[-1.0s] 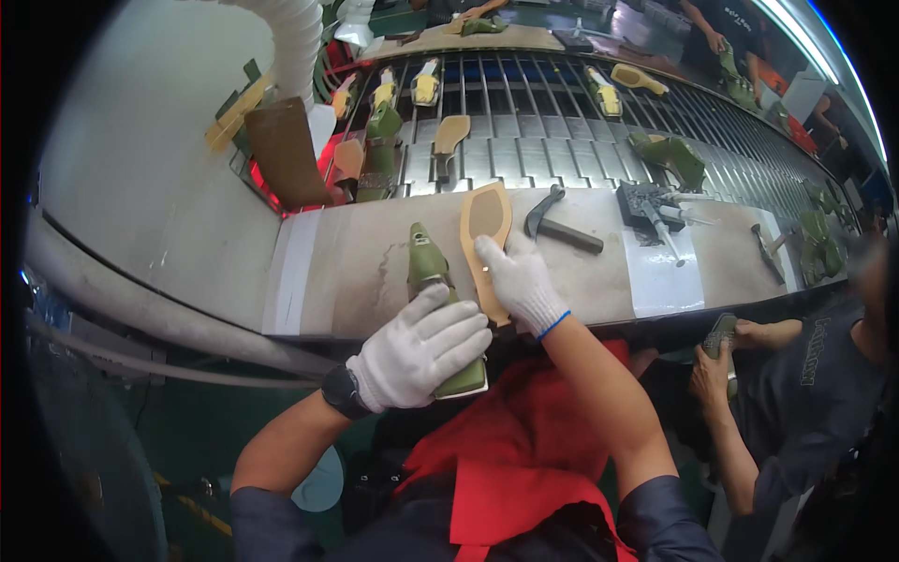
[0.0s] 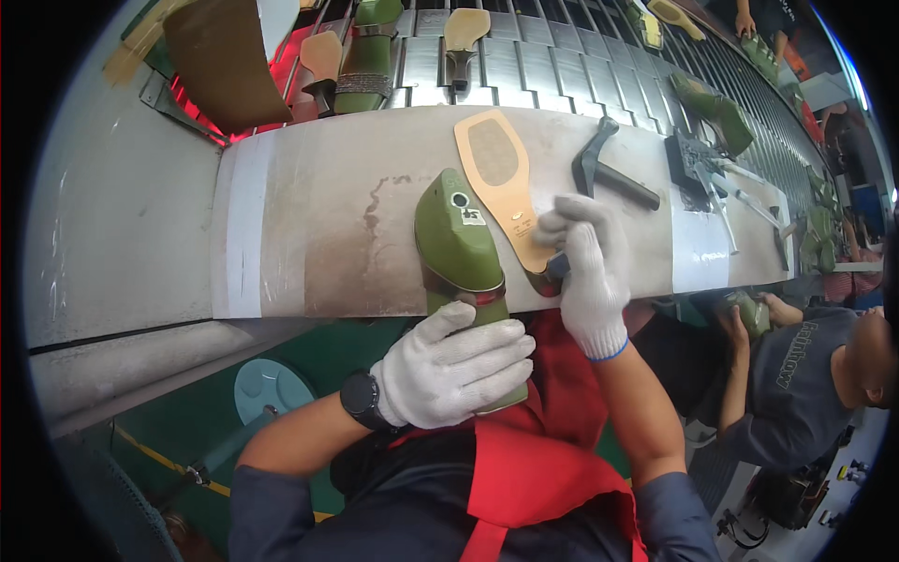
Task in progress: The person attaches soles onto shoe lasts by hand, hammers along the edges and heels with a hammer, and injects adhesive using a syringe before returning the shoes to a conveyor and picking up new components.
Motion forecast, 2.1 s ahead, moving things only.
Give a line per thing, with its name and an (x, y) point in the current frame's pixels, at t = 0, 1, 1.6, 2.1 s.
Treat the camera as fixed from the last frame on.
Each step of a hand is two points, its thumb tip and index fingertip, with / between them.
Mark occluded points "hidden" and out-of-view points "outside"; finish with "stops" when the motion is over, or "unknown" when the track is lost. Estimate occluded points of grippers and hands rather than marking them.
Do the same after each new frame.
green shoe last with dark upper: (468, 281) (390, 229) (467, 218) (469, 275)
tan sole with heel: (506, 194) (552, 294) (501, 334) (496, 348)
left hand: (504, 374)/(521, 362) (416, 229)/(417, 110) (445, 197)/(476, 104) (528, 454)/(523, 168)
right hand: (567, 224)/(552, 211) (529, 350)/(515, 326) (484, 340)/(438, 329) (481, 353)/(451, 360)

